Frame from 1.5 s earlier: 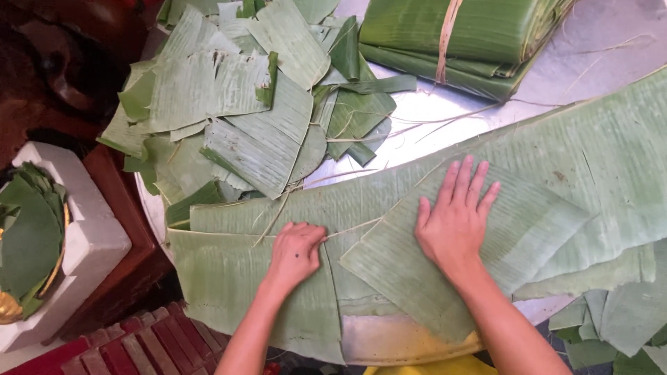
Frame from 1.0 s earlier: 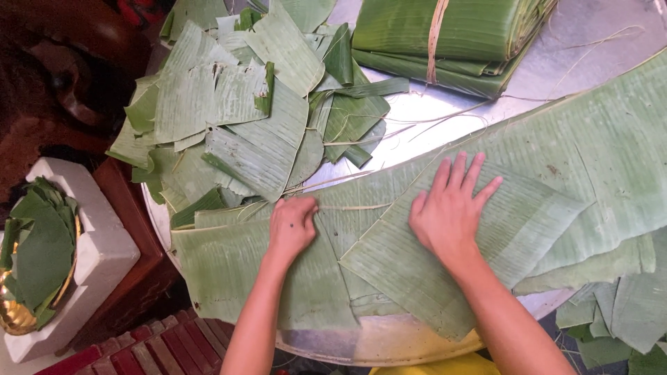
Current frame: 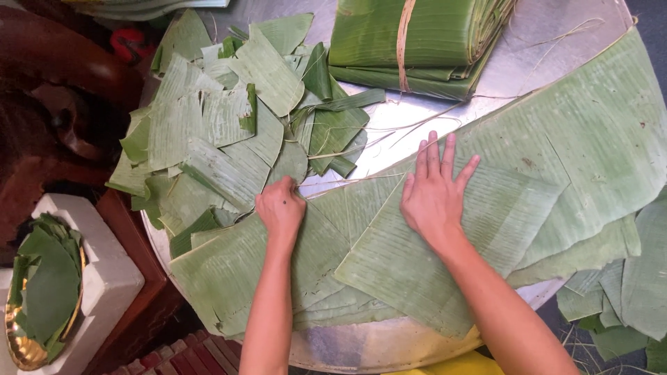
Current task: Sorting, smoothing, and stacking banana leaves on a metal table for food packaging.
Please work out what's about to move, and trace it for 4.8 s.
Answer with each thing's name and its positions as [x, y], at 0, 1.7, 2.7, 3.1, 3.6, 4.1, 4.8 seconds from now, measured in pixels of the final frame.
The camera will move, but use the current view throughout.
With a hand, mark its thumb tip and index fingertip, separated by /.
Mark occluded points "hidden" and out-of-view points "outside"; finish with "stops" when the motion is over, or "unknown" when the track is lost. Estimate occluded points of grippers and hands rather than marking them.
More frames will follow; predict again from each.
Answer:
wide ribbed banana leaf section: [255, 266] [350, 254] [386, 248] [403, 250] [413, 233] [427, 230] [430, 226]
thin leaf rib strip: [354, 180] [556, 235] [592, 157] [593, 141] stops
left hand: [288, 189]/[293, 193] [439, 211]/[441, 206] [481, 175]/[469, 180] [429, 221]/[424, 192] [353, 301]/[352, 287] [376, 290]/[381, 280] [371, 286]/[375, 277]

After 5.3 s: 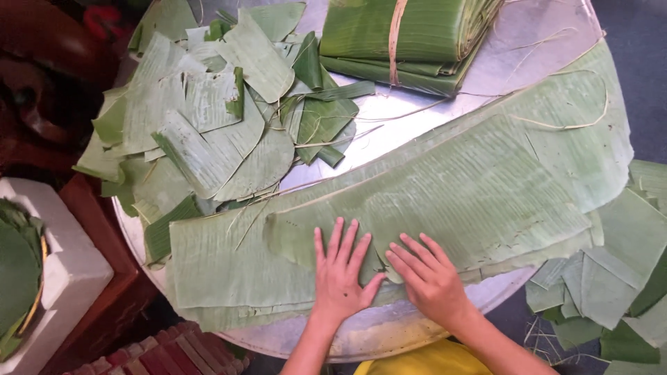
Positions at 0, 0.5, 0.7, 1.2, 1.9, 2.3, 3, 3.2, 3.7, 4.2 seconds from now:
wide ribbed banana leaf section: [448, 203] [484, 209] [489, 215] [492, 214] [494, 216] [493, 219] [499, 224] [490, 223] [523, 238] hidden
small rounded banana leaf tip: hidden [328, 285] [336, 296] [329, 290] [303, 237] [288, 217] [287, 214] [284, 253] [306, 266] [351, 263]
thin leaf rib strip: [589, 124] [589, 124] [589, 124] [589, 124] [568, 117] [563, 119] [567, 104] hidden hidden hidden
left hand: [384, 271]/[368, 236] [361, 250]/[355, 235] [361, 261]/[363, 267] [341, 263]/[352, 262] [311, 191]/[316, 195] [292, 171]/[296, 175] [242, 168]/[243, 175] [250, 208]/[250, 209] [291, 226]/[291, 214] [380, 249]/[377, 220]
right hand: [406, 269]/[387, 257] [462, 292]/[429, 294] [490, 304]/[454, 289] [401, 231]/[423, 193] [437, 180]/[443, 136] [441, 172]/[444, 134] [445, 172]/[458, 121] [462, 173]/[466, 116] [581, 199]/[579, 165] unknown

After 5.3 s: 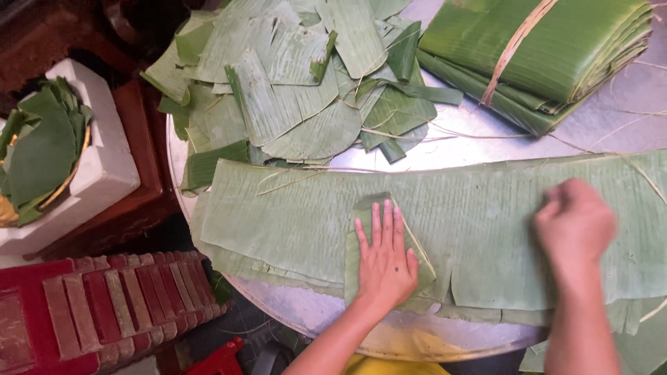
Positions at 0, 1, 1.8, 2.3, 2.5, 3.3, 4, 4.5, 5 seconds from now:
small rounded banana leaf tip: [386, 250] [287, 84] stops
long pale banana leaf: [469, 229] [469, 229] [463, 231] [453, 233] [456, 235] [463, 237] [439, 234] [463, 242] [461, 239]
thin leaf rib strip: [641, 172] outside hidden hidden hidden hidden hidden hidden hidden
left hand: [410, 250]/[397, 208] [373, 161]/[374, 143] [307, 179]/[322, 168] [448, 213]/[443, 168] [452, 217]/[445, 170] [451, 218]/[445, 178] [368, 283]/[359, 255] [337, 277]/[326, 249] [364, 300]/[364, 276]
right hand: [562, 199]/[561, 205] outside [613, 262]/[666, 245] [584, 232]/[641, 218] [583, 239]/[636, 231] [594, 241]/[664, 241] unknown

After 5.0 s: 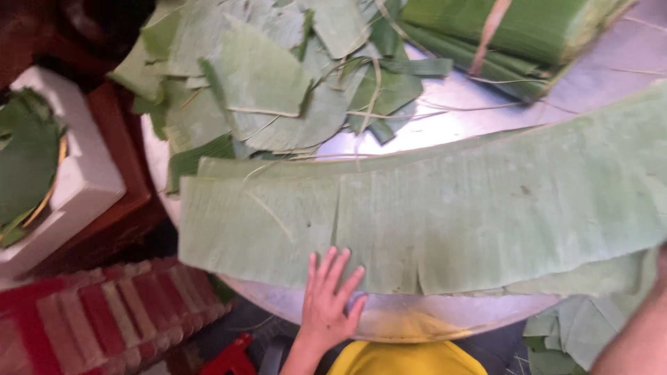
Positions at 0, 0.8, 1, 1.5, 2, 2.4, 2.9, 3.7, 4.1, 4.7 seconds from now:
long pale banana leaf: [453, 219] [450, 215] [454, 220] [491, 227] [483, 231] [491, 219] [504, 220] [536, 227] [610, 224] [544, 215]
tapered banana leaf section: hidden hidden hidden [264, 246] [281, 234] [270, 233] [254, 247] [281, 205] [249, 134] [273, 187]
left hand: [361, 291]/[359, 267] [359, 283]/[372, 268] [362, 289]/[370, 277] [360, 260]/[350, 234] [190, 248]/[187, 251] [167, 207]/[154, 211] [170, 202]/[159, 200] [205, 148]/[204, 161] [205, 154]/[178, 117] [230, 136]/[192, 115]
right hand: outside/[659, 181] [429, 276]/[431, 245] [402, 304]/[401, 265] [483, 289]/[464, 275] [369, 245]/[365, 211] [372, 247]/[369, 237] [364, 250]/[368, 242] [371, 255]/[386, 255] [373, 243]/[382, 243] [373, 260]/[388, 263]

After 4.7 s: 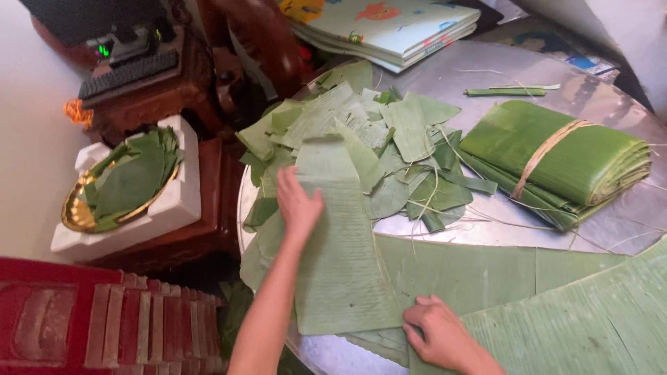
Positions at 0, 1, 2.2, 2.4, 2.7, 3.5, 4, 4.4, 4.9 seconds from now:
long pale banana leaf: [573, 323] [471, 315] [463, 305] [481, 301] stops
tapered banana leaf section: [339, 240] [326, 226] [328, 228] [328, 229] [329, 235] [340, 266] [340, 267] [336, 285] [343, 299]
thin leaf edge fiber: hidden hidden [397, 270] [401, 264] [399, 264] [400, 301] [392, 301] [383, 318] [399, 315]
left hand: [320, 192]/[301, 171] [368, 262]/[359, 235] [366, 250]/[362, 222] [367, 251]/[364, 224] [368, 258]/[362, 230] [368, 251]/[366, 224] [378, 268]/[375, 238] [372, 270]/[371, 241] [388, 267]/[396, 243]
right hand: [408, 329]/[422, 335] [414, 309]/[422, 315] [414, 300]/[415, 304] [424, 279]/[433, 287] [428, 280]/[437, 287] [417, 320]/[437, 322] [406, 311]/[421, 307] [396, 350]/[413, 349] [411, 352]/[440, 346]

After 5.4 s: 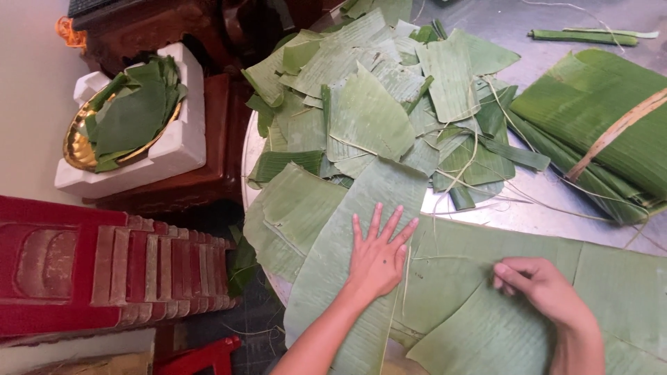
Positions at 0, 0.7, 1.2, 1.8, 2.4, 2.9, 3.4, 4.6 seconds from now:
tapered banana leaf section: [354, 276] [353, 274] [360, 269] [385, 286] [393, 292] [368, 303] [341, 326] [424, 274]
small dark-edged banana leaf end: hidden hidden hidden hidden hidden hidden [431, 242] [403, 217]
thin leaf edge fiber: [448, 258] [482, 232] hidden hidden hidden hidden hidden hidden
left hand: [404, 246]/[415, 219] [405, 247]/[417, 220] [342, 234]/[327, 221] [379, 239]/[378, 239] [382, 245]/[381, 240] [339, 259]/[333, 261] [285, 316]/[285, 325] [389, 253]/[385, 221]
right hand: [497, 266]/[499, 288] [560, 241]/[547, 257] [516, 231]/[532, 210] [381, 239]/[376, 232] [391, 238]/[392, 237] [397, 233]/[395, 204] [390, 238]/[394, 202] [465, 246]/[446, 224]

